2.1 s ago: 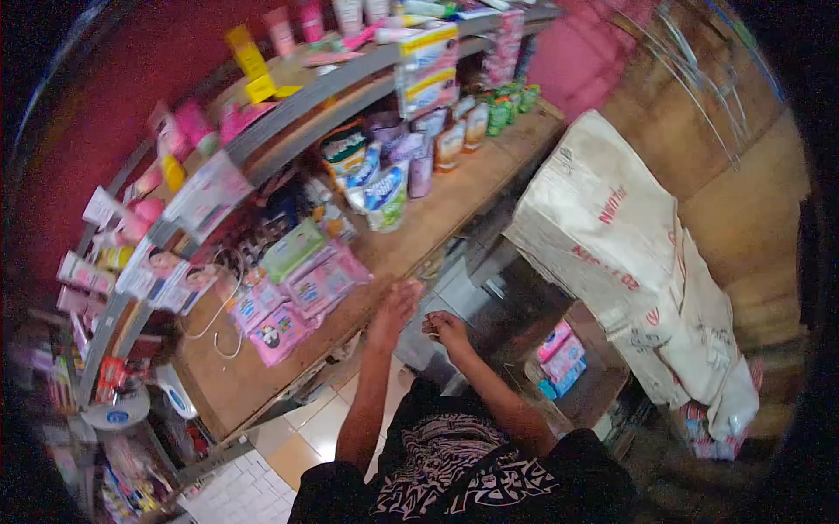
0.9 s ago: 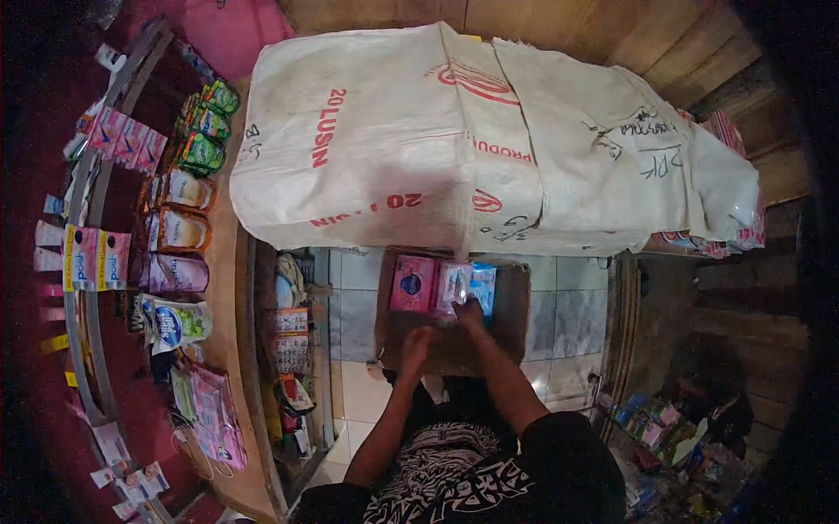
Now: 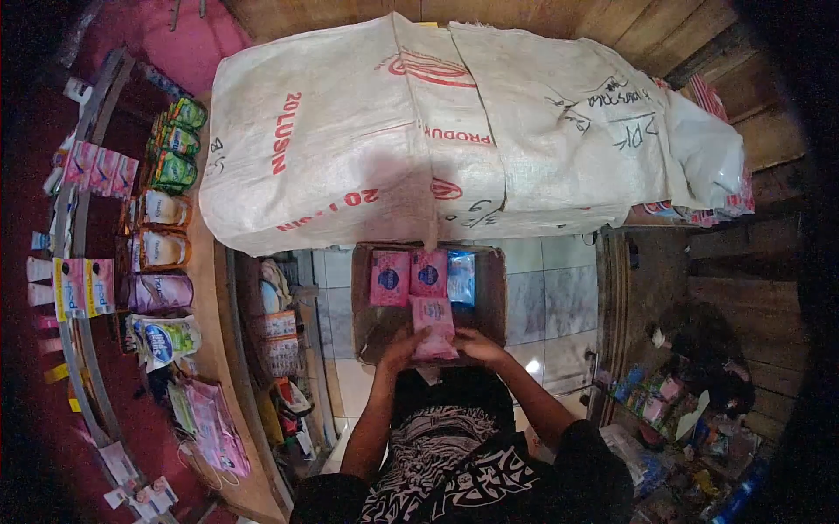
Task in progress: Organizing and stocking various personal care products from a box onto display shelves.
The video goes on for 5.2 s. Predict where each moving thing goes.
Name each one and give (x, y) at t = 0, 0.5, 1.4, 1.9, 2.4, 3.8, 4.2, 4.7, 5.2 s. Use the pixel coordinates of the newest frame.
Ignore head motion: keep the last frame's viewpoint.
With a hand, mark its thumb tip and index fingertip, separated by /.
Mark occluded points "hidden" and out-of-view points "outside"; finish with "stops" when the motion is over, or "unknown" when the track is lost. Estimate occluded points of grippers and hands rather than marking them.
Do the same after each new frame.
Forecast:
light pink baby wipes pack: (434, 327) (417, 329) (380, 336) (292, 438) (299, 482) (204, 447) (213, 435) (201, 454) (201, 454)
blue baby wipes pack: (460, 278) (461, 277) (438, 311) (270, 379) (229, 465) stops
left hand: (424, 326)/(428, 322) (413, 333)/(411, 325) (373, 345)/(376, 329) (303, 443)/(298, 428) (310, 482)/(304, 471) (205, 457)/(209, 452) (221, 446)/(219, 448) (219, 466)/(218, 464) (264, 401)/(268, 396)
right hand: (449, 339)/(444, 336) (455, 288)/(455, 290) (452, 321)/(447, 317) (291, 386)/(285, 375) (243, 463)/(244, 456) (294, 425)/(298, 425) (296, 427)/(299, 426) (299, 430)/(301, 429) (268, 378)/(272, 375)

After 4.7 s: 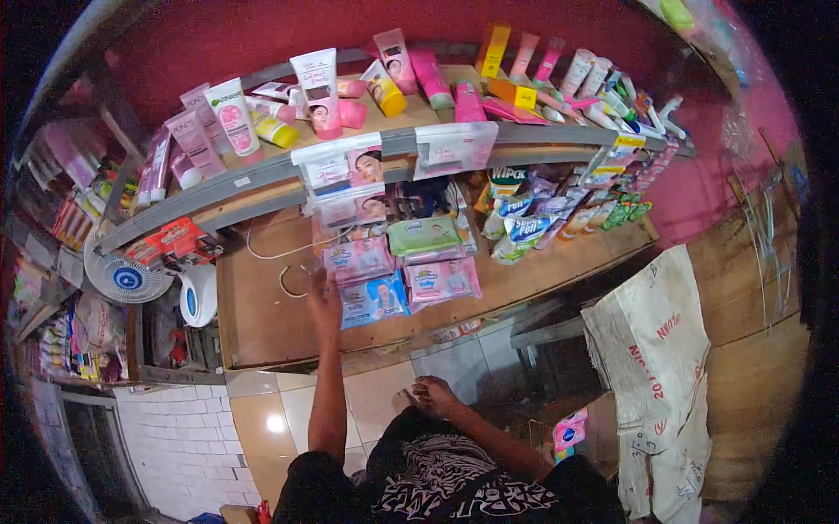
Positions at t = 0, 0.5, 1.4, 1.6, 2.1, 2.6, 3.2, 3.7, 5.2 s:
teal wipes pack with yellow lion: hidden (561, 452) (561, 452) (561, 452) (538, 452) (562, 452) (593, 439) (534, 389) (482, 275)
left hand: (335, 279)/(327, 273) (490, 356)/(488, 355) (554, 442)/(549, 437) (541, 447)/(538, 441) (547, 441)/(543, 432) (541, 448)/(535, 444) (582, 416)/(577, 423) (496, 377)/(503, 369) (436, 256)/(429, 232)
right hand: (421, 380)/(416, 380) (505, 351)/(498, 351) (549, 458)/(546, 456) (541, 457)/(536, 455) (525, 458)/(519, 452) (554, 454)/(550, 451) (588, 452)/(582, 450) (549, 396)/(542, 387) (503, 292)/(502, 284)

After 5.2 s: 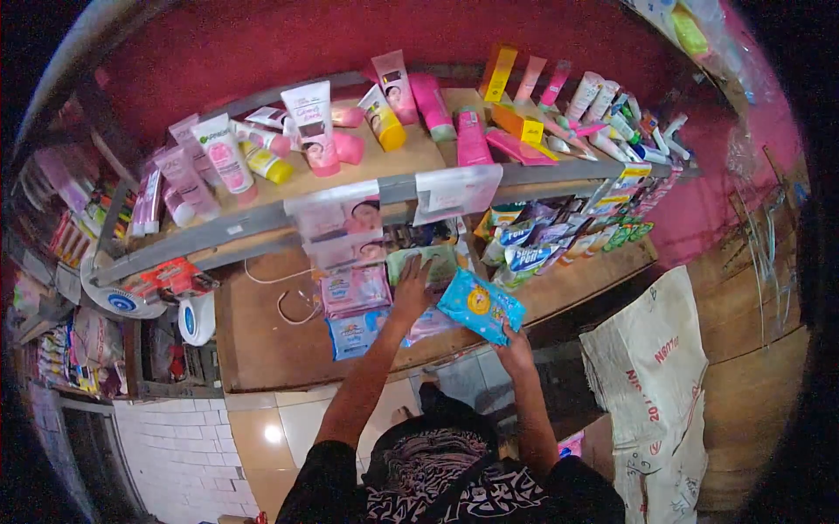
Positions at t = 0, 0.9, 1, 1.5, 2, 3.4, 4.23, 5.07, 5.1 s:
teal wipes pack with yellow lion: (481, 307) (475, 282) (467, 274) (438, 265) (413, 268) (432, 268) stops
left hand: (435, 286)/(428, 261) (405, 266)/(410, 255) (388, 260)/(391, 248) (365, 312)/(350, 291) (368, 307)/(353, 287) (447, 314)/(444, 307) (551, 458)/(549, 457) (529, 448)/(527, 439) (529, 450)/(529, 439)
right hand: (502, 323)/(501, 313) (502, 291)/(497, 286) (494, 281)/(490, 274) (465, 266)/(463, 262) (440, 262)/(438, 259) (495, 300)/(496, 296) (566, 466)/(563, 463) (541, 433)/(537, 432) (541, 432)/(537, 431)

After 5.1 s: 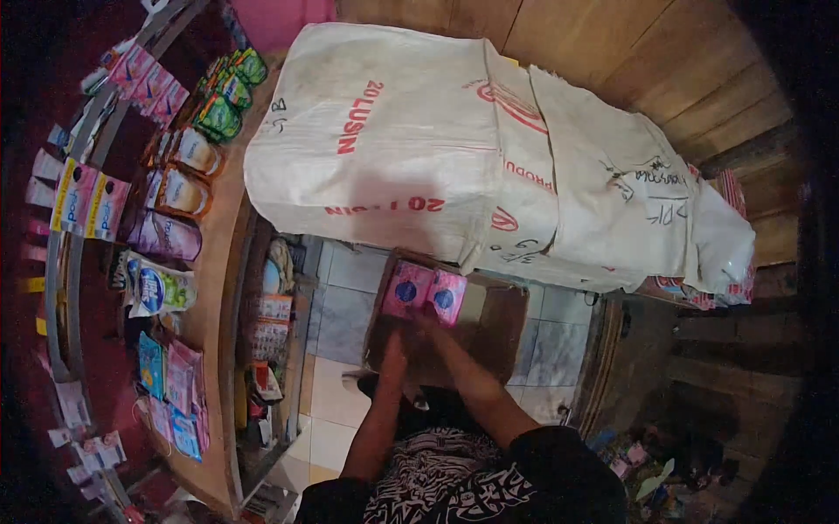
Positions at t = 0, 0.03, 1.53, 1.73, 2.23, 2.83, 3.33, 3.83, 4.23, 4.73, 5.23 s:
bright pink Paseo tissue pack: (406, 290) (406, 290) (416, 344) (393, 357) (306, 388) (240, 462) (217, 472) (210, 444) (213, 435) (204, 445) hidden
bright pink Paseo tissue pack: (444, 297) (444, 297) (444, 297) (435, 302) (343, 354) (238, 451) (210, 467) (202, 444) (204, 436) (194, 449) (196, 452)
left hand: (408, 335)/(401, 325) (409, 337)/(402, 324) (402, 344)/(408, 337) (382, 354)/(388, 344) (297, 384)/(305, 371) (240, 462)/(241, 453) (217, 472)/(219, 467) (206, 447)/(202, 443) (211, 438)/(202, 435) (210, 451)/(204, 452) (213, 450)/(207, 448)
right hand: (408, 306)/(411, 302) (406, 305)/(411, 301) (409, 305)/(403, 309) (436, 315)/(429, 316) (353, 365)/(351, 354) (242, 456)/(223, 434) (220, 469)/(206, 452) (227, 458)/(216, 447) (232, 454)/(227, 450) (247, 449)/(245, 449) (255, 443)/(253, 443)

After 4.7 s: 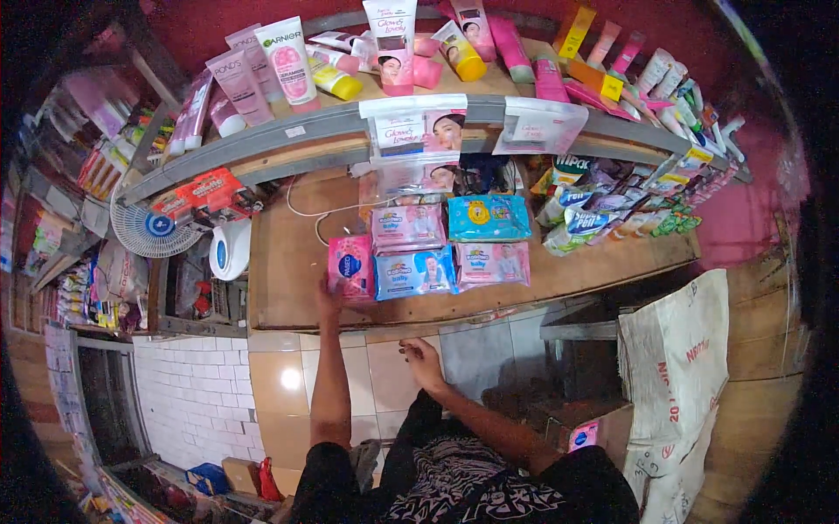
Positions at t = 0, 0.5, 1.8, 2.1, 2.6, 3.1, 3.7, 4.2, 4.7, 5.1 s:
bright pink Paseo tissue pack: (580, 435) (580, 435) (580, 435) (567, 429) (585, 440) (595, 444) (588, 443) (583, 437) (503, 393) (396, 378)
bright pink Paseo tissue pack: hidden hidden hidden hidden hidden (561, 428) (572, 441) (589, 444) (517, 381) (404, 361)
left hand: (343, 281)/(332, 269) (343, 283)/(336, 270) (570, 439)/(565, 434) (560, 434)/(557, 427) (555, 424)/(546, 418) (578, 443)/(575, 438) (575, 439)/(571, 435) (574, 437)/(572, 427) (508, 393)/(504, 378) (399, 375)/(381, 357)
right hand: (406, 347)/(401, 343) (421, 356)/(417, 352) (563, 443)/(560, 444) (550, 430)/(552, 430) (565, 445)/(564, 444) (551, 439)/(549, 442) (570, 450)/(568, 451) (595, 461)/(590, 457) (533, 404)/(536, 387) (434, 385)/(433, 361)

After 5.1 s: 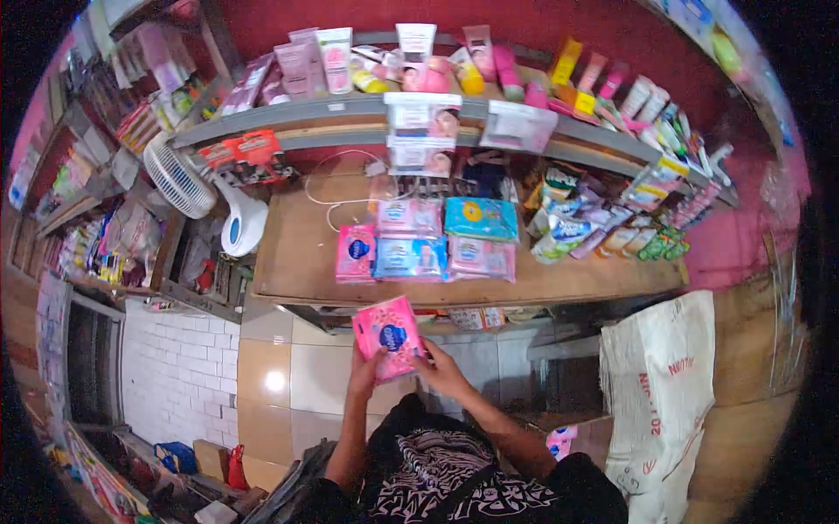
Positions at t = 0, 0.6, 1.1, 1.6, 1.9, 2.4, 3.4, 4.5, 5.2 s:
bright pink Paseo tissue pack: (381, 343) (346, 252) (354, 259) (354, 258) hidden hidden hidden hidden hidden
bright pink Paseo tissue pack: (391, 337) (353, 245) stops
left hand: (385, 348)/(370, 332) (342, 249)/(334, 235) (348, 251)/(347, 244) (344, 240)/(343, 234) (341, 255)/(338, 248) (531, 374)/(532, 373) (528, 424)/(524, 424) (542, 439)/(547, 427) (535, 438)/(537, 428)
right hand: (416, 360)/(418, 338) (421, 372)/(420, 362) (421, 361)/(422, 354) (423, 373)/(424, 366) (444, 372)/(445, 363) (537, 381)/(535, 377) (548, 457)/(544, 455) (549, 457)/(543, 451) (537, 429)/(535, 427)

